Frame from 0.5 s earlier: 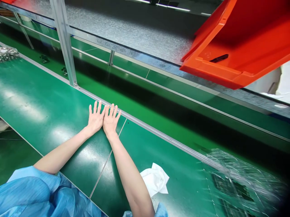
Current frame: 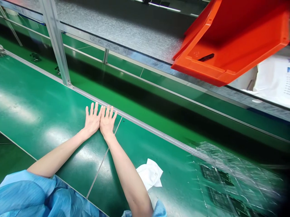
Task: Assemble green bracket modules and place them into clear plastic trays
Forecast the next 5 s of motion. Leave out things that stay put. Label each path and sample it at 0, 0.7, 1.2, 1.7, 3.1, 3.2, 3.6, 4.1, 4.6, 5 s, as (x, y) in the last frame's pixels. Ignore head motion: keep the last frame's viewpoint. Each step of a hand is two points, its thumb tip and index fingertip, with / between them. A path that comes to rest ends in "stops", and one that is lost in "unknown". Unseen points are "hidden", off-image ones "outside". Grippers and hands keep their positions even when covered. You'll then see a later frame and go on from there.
right hand: (103, 115)/(102, 106) (104, 117)/(103, 109) (106, 119)/(106, 111) (104, 118)/(105, 111) (103, 118)/(105, 111) (103, 118)/(105, 111) (103, 119)/(105, 111) (105, 119)/(105, 111) (104, 116)/(104, 108) (103, 114)/(102, 106)

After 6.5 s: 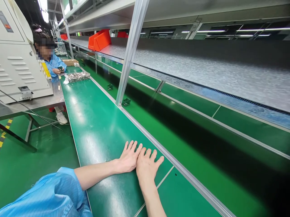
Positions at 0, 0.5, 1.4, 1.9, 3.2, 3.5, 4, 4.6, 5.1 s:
left hand: (137, 160)/(141, 145) (134, 157)/(137, 146) (135, 155)/(136, 145) (137, 153)/(137, 139) (145, 156)/(147, 144) (143, 158)/(146, 151) (141, 157)/(145, 154) stops
right hand: (145, 154)/(144, 148) (139, 152)/(139, 148) (138, 151)/(138, 145) (141, 145)/(141, 142) (144, 159)/(144, 152) (145, 162)/(144, 155) (145, 161)/(143, 155) (145, 161)/(147, 153) (144, 160)/(146, 152)

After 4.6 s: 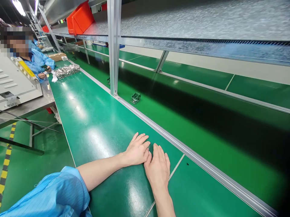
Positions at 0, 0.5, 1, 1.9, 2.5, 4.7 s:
green bracket module: (136, 98) (136, 98) (136, 98) (136, 98) (136, 98) (144, 95)
green bracket module: (109, 81) hidden hidden hidden hidden (135, 89)
left hand: (146, 148)/(150, 145) (146, 149)/(150, 144) (145, 148)/(150, 144) (144, 149)/(149, 144) (143, 148)/(148, 144) (141, 100)/(135, 96)

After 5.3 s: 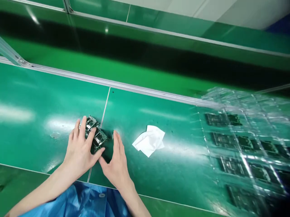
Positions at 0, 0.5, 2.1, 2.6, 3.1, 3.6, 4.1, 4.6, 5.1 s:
green bracket module: (99, 139) (109, 141) (86, 155) (71, 212) (70, 211) (91, 158) (107, 148) (101, 128) (92, 132)
green bracket module: (90, 126) (91, 128) (91, 128) (91, 128) (91, 128) (91, 128) (91, 128) (91, 129) (83, 131)
left hand: (101, 143)/(95, 128) (84, 125)/(88, 109) (115, 154)/(116, 142) (105, 165)/(110, 154) (95, 163)/(100, 152) (88, 150)/(93, 143) (74, 144)/(77, 130) (90, 136)/(91, 119) (83, 141)/(83, 122)

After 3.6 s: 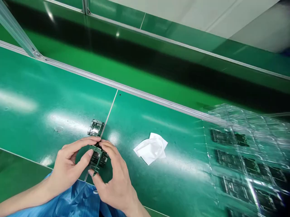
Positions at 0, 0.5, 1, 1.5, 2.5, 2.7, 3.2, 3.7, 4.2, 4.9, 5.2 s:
green bracket module: (97, 158) (112, 151) (108, 134) (100, 136) (103, 141) (103, 141) (104, 142) (107, 149) (109, 152) (105, 148) (105, 148)
green bracket module: (96, 128) (96, 128) (96, 128) (88, 130) (88, 134) (89, 134) (89, 135) (91, 144) (93, 147) (90, 143) (90, 143)
left hand: (92, 149)/(98, 143) (78, 141)/(83, 127) (93, 135)/(96, 119) (86, 139)/(88, 120) (85, 141)/(88, 121) (85, 142)/(88, 122) (85, 144)/(88, 123) (86, 150)/(92, 129) (86, 154)/(94, 133) (83, 152)/(87, 130) (85, 152)/(89, 132)
right hand: (98, 166)/(101, 143) (109, 159)/(115, 141) (107, 139)/(112, 123) (97, 141)/(101, 122) (100, 147)/(103, 128) (100, 147)/(104, 127) (101, 151)/(108, 131) (103, 164)/(114, 138) (103, 168)/(116, 141) (102, 158)/(111, 138) (102, 158)/(108, 137)

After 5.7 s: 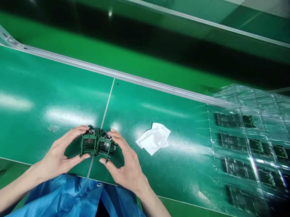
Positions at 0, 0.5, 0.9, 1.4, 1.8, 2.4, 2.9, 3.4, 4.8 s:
green bracket module: (106, 146) (127, 147) (128, 145) (130, 131) (131, 131) (114, 142) (115, 142) (107, 144) (112, 145)
green bracket module: (90, 142) (84, 129) (86, 132) (83, 128) (88, 128) (78, 117) stops
white wiping cloth: (154, 138) (154, 138) (154, 138) (154, 138) (154, 138) (154, 138) (147, 140) (138, 169) (167, 123)
left hand: (87, 151)/(88, 132) (67, 131)/(80, 149) (69, 130)/(80, 149) (72, 121)/(80, 120) (80, 121)/(88, 120) (75, 139)/(65, 110) (121, 149)/(118, 129) (115, 151)/(105, 139) (115, 152)/(117, 137)
right hand: (104, 156)/(109, 135) (125, 165)/(126, 170) (130, 159)/(127, 172) (147, 125)/(131, 123) (147, 126)/(133, 123) (139, 149)/(149, 131) (149, 147)/(145, 141) (136, 176)/(137, 168) (125, 167)/(136, 137)

